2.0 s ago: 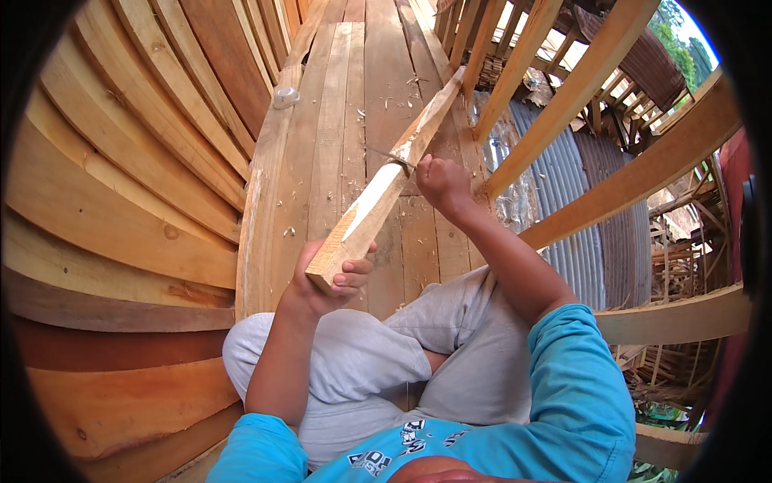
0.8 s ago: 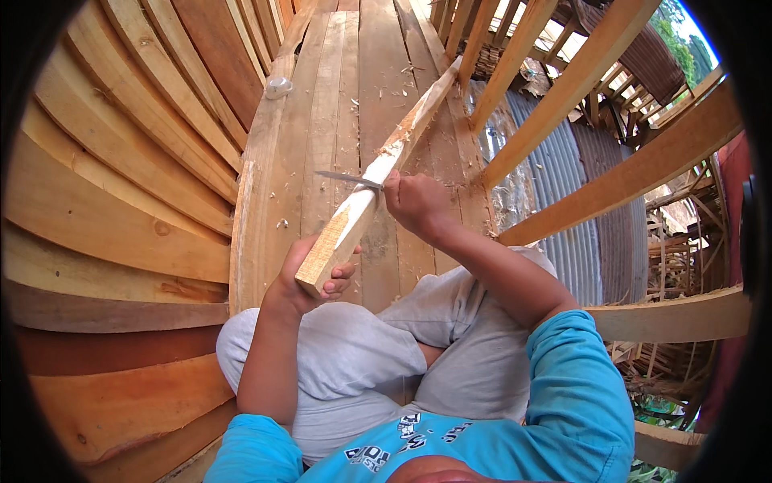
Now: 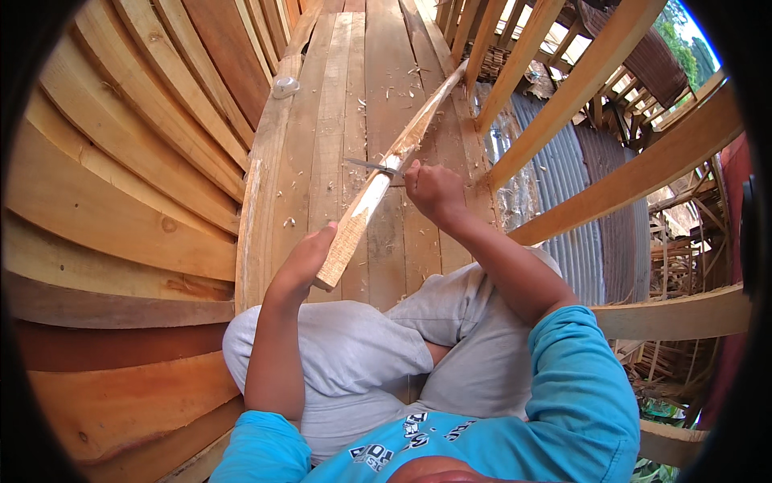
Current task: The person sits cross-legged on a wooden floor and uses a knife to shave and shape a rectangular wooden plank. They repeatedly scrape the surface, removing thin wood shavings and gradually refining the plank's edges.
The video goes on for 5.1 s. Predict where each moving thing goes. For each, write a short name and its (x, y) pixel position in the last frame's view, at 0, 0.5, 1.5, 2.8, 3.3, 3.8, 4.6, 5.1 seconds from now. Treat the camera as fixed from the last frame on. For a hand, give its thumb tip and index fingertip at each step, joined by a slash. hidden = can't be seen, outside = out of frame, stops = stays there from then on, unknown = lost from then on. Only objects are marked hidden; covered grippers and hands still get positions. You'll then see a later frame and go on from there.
long wooden plank: (386, 173) (395, 167) (400, 167) (400, 167) (407, 166) (402, 169) (396, 172) (396, 170)
knife with dark handle: (390, 170) (391, 179) (391, 180) (387, 188) (440, 130) (416, 158) (398, 178) (390, 172)
left hand: (335, 224)/(350, 245) (337, 223)/(349, 247) (347, 223)/(352, 245) (348, 225)/(352, 244) (363, 226)/(362, 241) (355, 227)/(358, 244) (347, 230)/(348, 245) (348, 229)/(351, 248)
right hand: (411, 167)/(421, 190) (410, 170)/(421, 193) (410, 173)/(421, 192) (410, 177)/(419, 192) (446, 135)/(458, 148) (428, 162)/(428, 170) (393, 181)/(420, 189) (391, 171)/(412, 198)

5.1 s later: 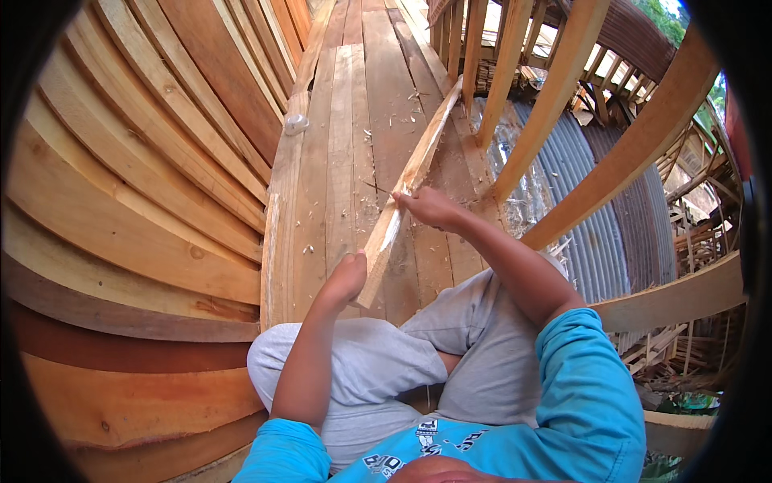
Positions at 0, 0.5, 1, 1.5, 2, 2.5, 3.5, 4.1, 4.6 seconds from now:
knife with dark handle: (394, 196) (405, 195) (401, 196) (411, 197) (410, 194) (411, 191) (414, 191) (404, 191) (414, 191)
right hand: (395, 195)/(418, 218) (404, 191)/(424, 213) (405, 201)/(425, 210) (409, 188)/(429, 210) (406, 193)/(424, 214) (411, 188)/(429, 210) (412, 186)/(429, 203) (405, 191)/(424, 208) (413, 184)/(433, 203)

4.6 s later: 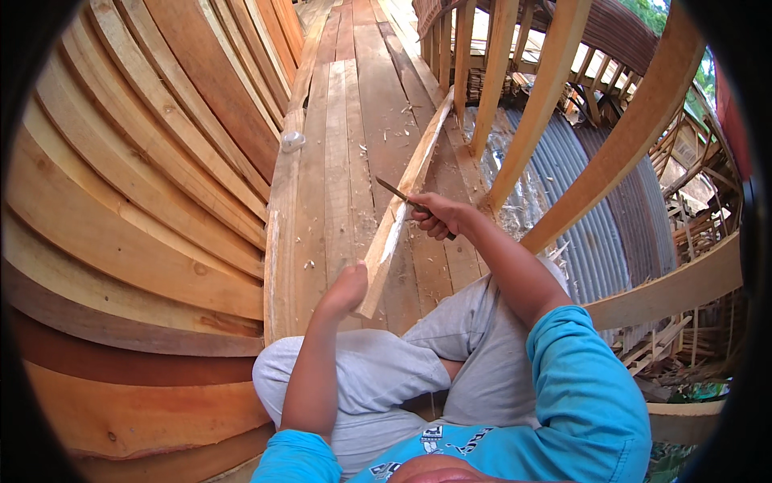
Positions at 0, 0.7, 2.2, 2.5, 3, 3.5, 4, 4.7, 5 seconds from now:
knife with dark handle: (411, 203) (442, 189) (397, 201) (395, 206) (401, 202) (403, 207) (399, 203) (409, 199) (413, 197)
left hand: (360, 261)/(367, 278) (348, 256)/(354, 268) (353, 257)/(361, 273) (354, 258)/(362, 274) (355, 258)/(363, 273) (357, 261)/(360, 276) (355, 258)/(359, 274) (357, 256)/(365, 272) (361, 256)/(368, 272)
right hand: (410, 196)/(431, 214) (449, 177)/(465, 196) (398, 204)/(415, 226) (394, 210)/(413, 227) (399, 204)/(417, 225) (402, 203)/(416, 227) (399, 209)/(423, 222) (411, 194)/(430, 213) (415, 194)/(435, 213)

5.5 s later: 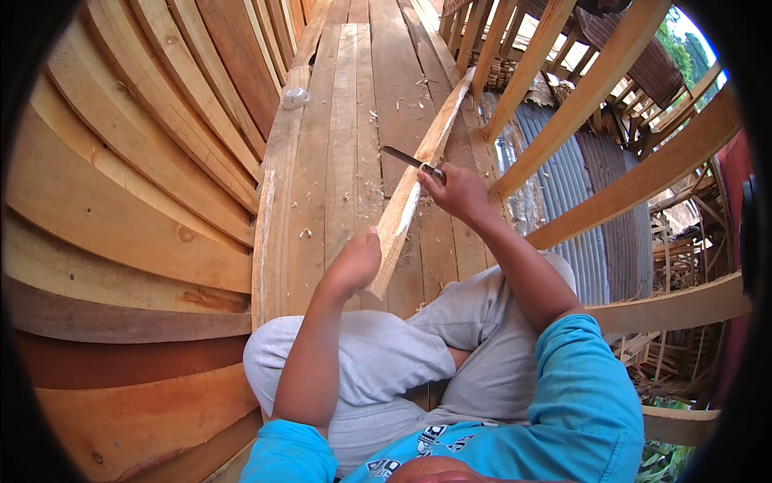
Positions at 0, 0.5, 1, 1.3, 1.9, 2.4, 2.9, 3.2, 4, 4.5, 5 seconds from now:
long wooden plank: (414, 179) (419, 178) (407, 175) (404, 172) (422, 169) (413, 179) (410, 179) (430, 181) (429, 181) (419, 181) (415, 181)
knife with dark handle: (423, 167) (424, 166) (415, 186) (437, 196) (441, 166) (383, 218) (398, 206) (433, 167) (436, 161) (437, 167) (413, 190)
left hand: (371, 227)/(376, 250) (375, 234)/(375, 256) (360, 226)/(362, 247) (356, 222)/(361, 242) (372, 229)/(386, 250) (371, 231)/(392, 247) (373, 237)/(394, 250) (388, 242)/(408, 254) (384, 242)/(405, 255) (380, 231)/(400, 248) (376, 224)/(390, 241)
right hand: (426, 174)/(448, 186) (423, 172)/(443, 191) (422, 174)/(448, 202) (437, 175)/(461, 199) (446, 176)/(445, 173) (407, 205)/(417, 227) (424, 193)/(431, 212) (450, 167)/(453, 182) (455, 157)/(459, 175) (453, 163)/(457, 183) (436, 179)/(443, 196)

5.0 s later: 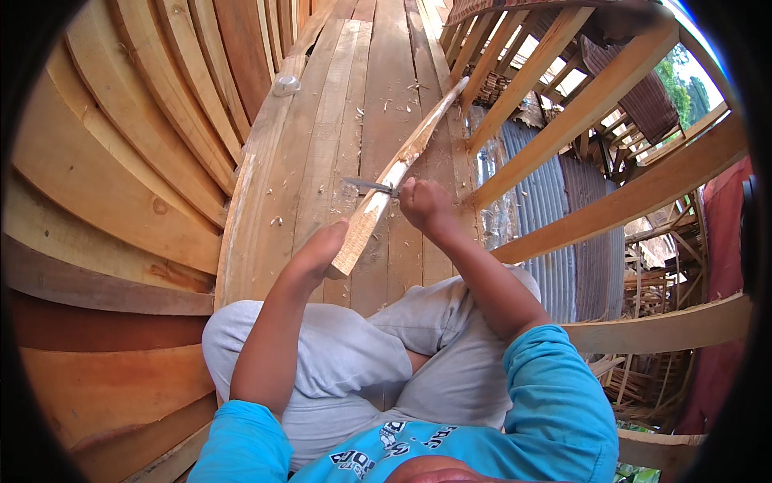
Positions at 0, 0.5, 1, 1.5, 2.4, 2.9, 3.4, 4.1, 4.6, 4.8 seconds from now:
knife with dark handle: (387, 190) (408, 173) (372, 207) (396, 188) (389, 186) (394, 184) (374, 199) (405, 172) (411, 178) (402, 185)
left hand: (346, 218)/(358, 237) (354, 235)/(368, 251) (345, 220)/(356, 238) (350, 227)/(349, 248) (342, 225)/(342, 247) (348, 222)/(350, 245) (340, 222)/(340, 246) (355, 230)/(361, 245) (355, 233)/(356, 247) (349, 235)/(351, 248)
right hand: (411, 181)/(416, 199) (427, 172)/(427, 188) (401, 191)/(408, 207) (416, 185)/(420, 201) (410, 188)/(415, 207) (421, 185)/(426, 204) (410, 179)/(417, 200) (417, 176)/(420, 186) (422, 179)/(424, 180) (402, 193)/(413, 195)

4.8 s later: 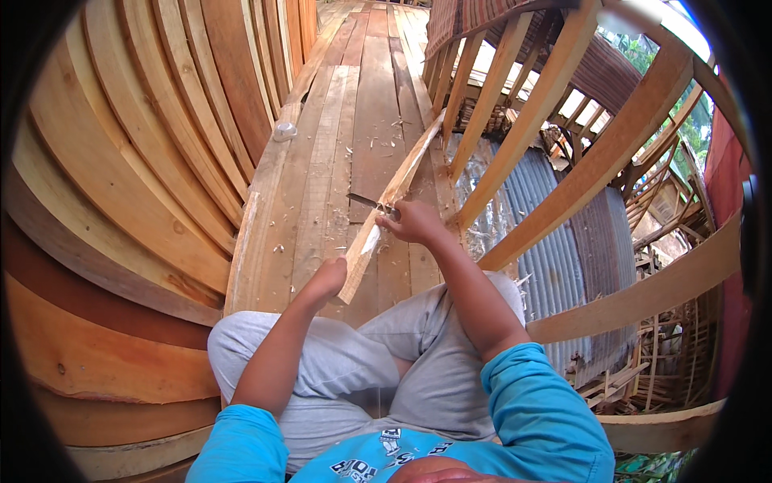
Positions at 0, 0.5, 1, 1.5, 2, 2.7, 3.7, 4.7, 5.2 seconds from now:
knife with dark handle: (387, 209) (387, 213) (391, 209) (385, 207) (388, 208) (386, 203) (378, 202) (412, 205) (471, 171)
right hand: (386, 215)/(399, 217) (386, 208)/(395, 233) (383, 216)/(402, 225) (379, 214)/(396, 224) (380, 213)/(398, 226) (384, 211)/(403, 214) (381, 198)/(392, 222) (415, 205)/(418, 215) (465, 184)/(469, 179)

